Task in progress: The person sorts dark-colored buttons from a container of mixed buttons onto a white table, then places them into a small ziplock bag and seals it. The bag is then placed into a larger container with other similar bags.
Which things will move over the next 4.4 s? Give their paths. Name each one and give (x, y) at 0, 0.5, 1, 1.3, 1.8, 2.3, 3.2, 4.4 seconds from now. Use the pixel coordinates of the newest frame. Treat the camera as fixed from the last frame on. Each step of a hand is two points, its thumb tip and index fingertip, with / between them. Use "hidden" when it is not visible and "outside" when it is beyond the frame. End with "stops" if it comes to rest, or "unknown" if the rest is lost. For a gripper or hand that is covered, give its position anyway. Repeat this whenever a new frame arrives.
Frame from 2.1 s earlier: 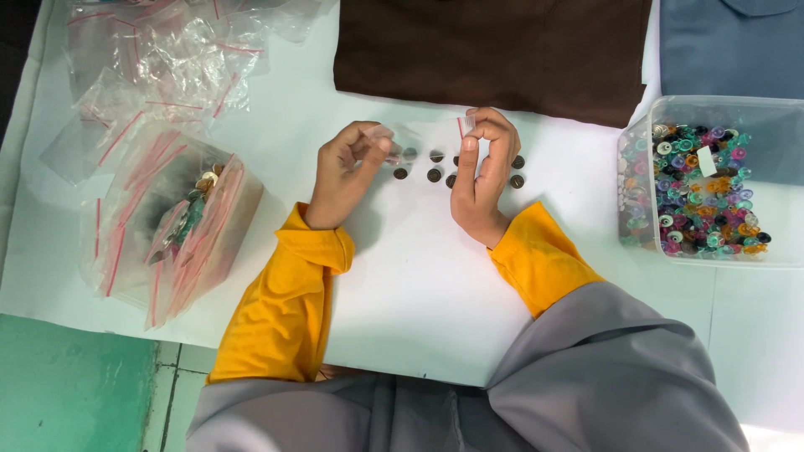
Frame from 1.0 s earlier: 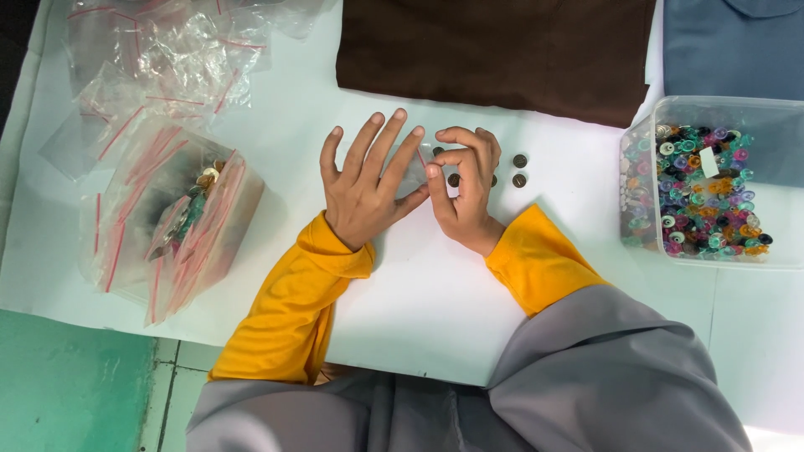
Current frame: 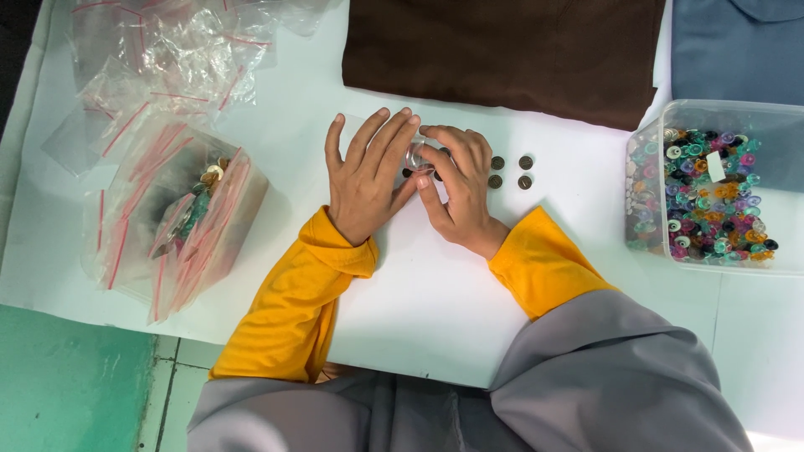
small clear ziplock bag: (416, 156) (382, 131) (382, 122) (410, 145) (412, 154) (398, 133) (447, 165) (433, 147)
dark round button: (444, 154) (444, 154) (444, 154) (444, 154) (444, 154) (443, 164) (466, 155) hidden
dark round button: (438, 175) (438, 175) (438, 175) (438, 175) hidden hidden (473, 165) hidden
left hand: (427, 163)/(417, 120) (400, 137)/(376, 98) (386, 131)/(367, 85) (423, 165)/(406, 108) (434, 173)/(413, 117) (409, 141)/(399, 102) (461, 181)/(453, 132) (447, 150)/(435, 122)
right hand: (420, 177)/(414, 157) (417, 170)/(425, 131) (410, 171)/(397, 171) (441, 148)/(432, 143) (439, 157)/(427, 137) (446, 185)/(433, 179) (469, 174)/(477, 162) (463, 186)/(451, 182)

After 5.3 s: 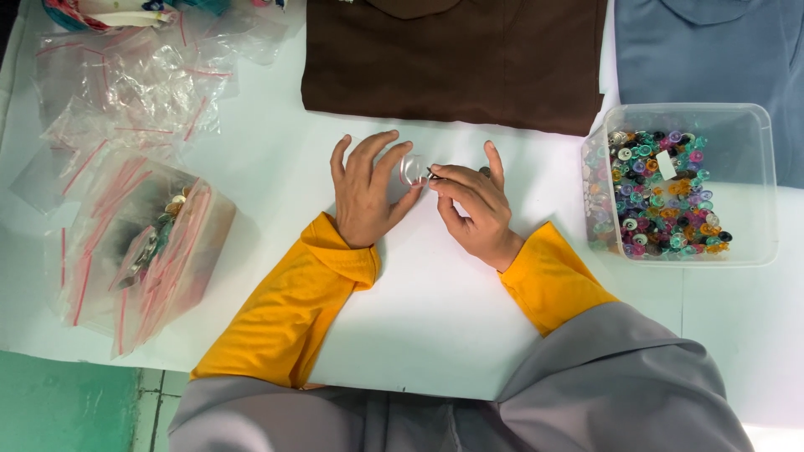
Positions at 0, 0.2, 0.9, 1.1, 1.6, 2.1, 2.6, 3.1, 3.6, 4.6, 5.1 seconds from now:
small clear ziplock bag: (410, 171) (417, 187) (413, 170) (423, 180) (432, 197) (383, 176) (433, 190) (436, 197) (448, 188) (457, 179) (451, 175)
dark round button: hidden hidden hidden (473, 180) (453, 197) hidden hidden hidden hidden hidden hidden
left hand: (420, 173)/(409, 142) (436, 194)/(429, 158) (422, 180)/(407, 137) (430, 193)/(426, 150) (449, 217)/(444, 168) (415, 177)/(372, 139) (445, 206)/(436, 161) (446, 212)/(442, 171) (435, 201)/(437, 172) (445, 210)/(443, 188) (441, 204)/(441, 188)
right hand: (443, 183)/(431, 183) (432, 187)/(431, 183) (453, 198)/(444, 190) (468, 186)/(468, 171) (452, 208)/(453, 188) (480, 195)/(477, 157) (473, 180)/(473, 176) (449, 216)/(457, 185) (481, 185)/(474, 182) (456, 193)/(454, 184) (457, 191)/(452, 185)

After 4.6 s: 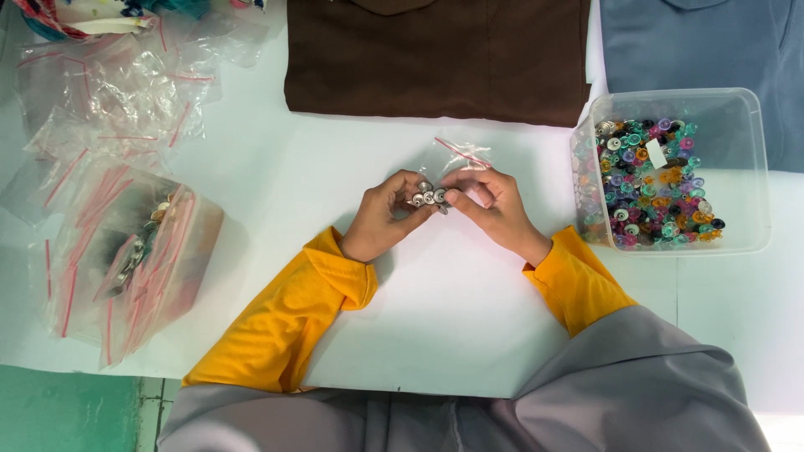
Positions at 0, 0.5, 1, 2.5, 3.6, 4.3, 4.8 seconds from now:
right hand: (444, 192)/(442, 183) (445, 190)/(440, 184) (443, 191)/(441, 184) (446, 185)/(442, 177) (441, 192)/(440, 183) (449, 188)/(445, 189) (459, 176)/(457, 174)

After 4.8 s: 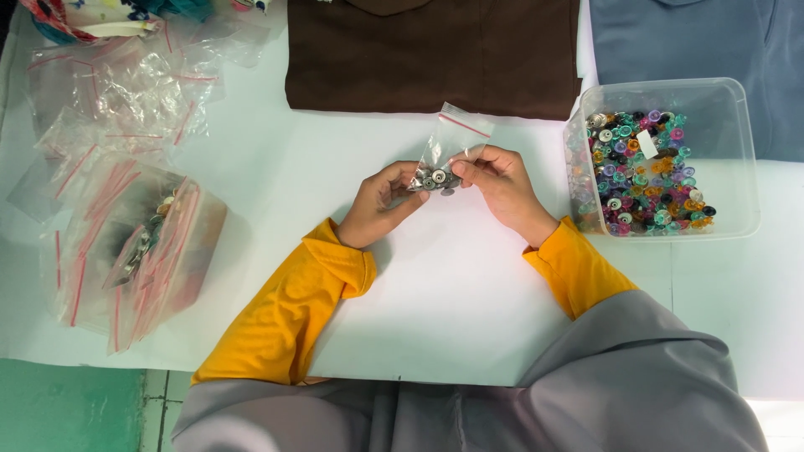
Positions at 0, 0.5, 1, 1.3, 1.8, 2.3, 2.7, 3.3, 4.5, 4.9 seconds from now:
small clear ziplock bag: (446, 154) (443, 165) (443, 162) (443, 169) (436, 167) (446, 168) (444, 179) (450, 157) (440, 183) (438, 194)
left hand: (432, 196)/(432, 171) (426, 187)/(430, 176) (423, 185)/(428, 175) (432, 202)/(431, 177) (428, 200)/(424, 180) (435, 199)/(432, 183) (431, 199)/(432, 179) (429, 194)/(433, 179) (421, 198)/(423, 184) (423, 203)/(420, 200)
right hand: (454, 165)/(452, 163) (450, 173)/(448, 167) (443, 179)/(442, 170) (443, 179)/(445, 170) (448, 181)/(447, 176) (453, 181)/(452, 173) (441, 192)/(440, 175) (456, 172)/(455, 159) (443, 184)/(435, 180) (451, 168)/(442, 164)

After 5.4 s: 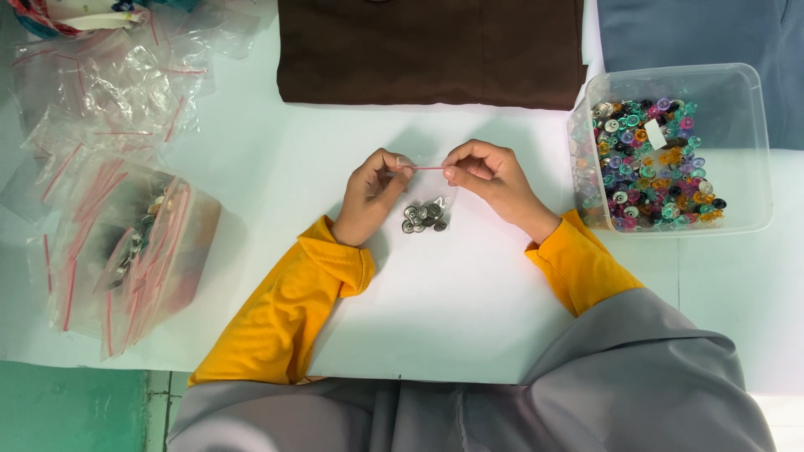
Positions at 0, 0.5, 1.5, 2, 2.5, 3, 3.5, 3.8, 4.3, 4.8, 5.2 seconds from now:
small clear ziplock bag: (427, 198) (431, 197) (430, 209) (247, 237) (47, 302) (104, 303) (125, 295) (136, 292) (145, 288) (344, 257) (344, 257)
clear container of ziplock bags: (131, 252) (131, 252) (131, 252) (131, 252) (131, 252) (131, 252) (131, 252) (131, 252) (131, 252) (115, 255) (253, 224)
left hand: (408, 171)/(408, 174) (412, 173)/(408, 177) (407, 217)/(396, 185) (171, 287)/(160, 288) (32, 335)/(3, 321) (100, 327)/(84, 308) (100, 328)/(92, 310) (78, 350)/(104, 313) (113, 304)/(102, 304) outside/(9, 263) (155, 355)/(145, 270)
right hand: (446, 171)/(443, 165) (449, 167)/(450, 169) (414, 209)/(413, 198) (205, 296)/(183, 283) (41, 309)/(4, 312) (58, 294)/(44, 292) (81, 256)/(75, 263) (62, 237)/(60, 254) (60, 247)/(47, 263) (157, 281)/(136, 233) (313, 181)/(286, 188)

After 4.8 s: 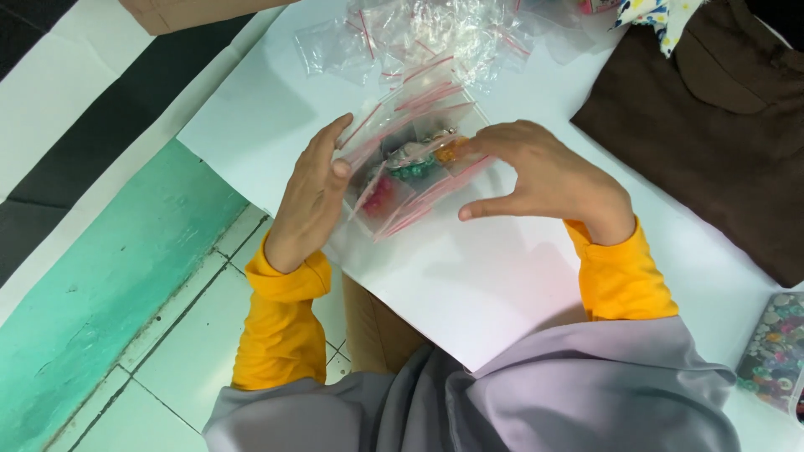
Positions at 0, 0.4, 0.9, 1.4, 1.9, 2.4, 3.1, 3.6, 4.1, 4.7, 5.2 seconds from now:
clear container of ziplock bags: (410, 163) (525, 215) (645, 258) (634, 260) (634, 260) (634, 260) (634, 260) (634, 260) (634, 260) (634, 260) (625, 256)
left hand: (337, 167)/(348, 117) (494, 298)/(471, 206) (658, 209)/(587, 189) (600, 197)/(575, 180) (571, 187)/(583, 178) (618, 195)/(630, 168) (645, 197)/(621, 161) (600, 178)/(612, 189) (600, 181)/(615, 174) (679, 222)/(667, 177) (619, 312)/(576, 260)
right hand: (461, 217)/(451, 162) (590, 213)/(565, 203) (769, 250)/(775, 218) (696, 213)/(713, 162) (684, 222)/(659, 222) (639, 225)/(630, 210) (689, 218)/(723, 182) (697, 217)/(706, 180) (674, 214)/(687, 168) (752, 248)/(766, 217) (680, 297)/(694, 206)

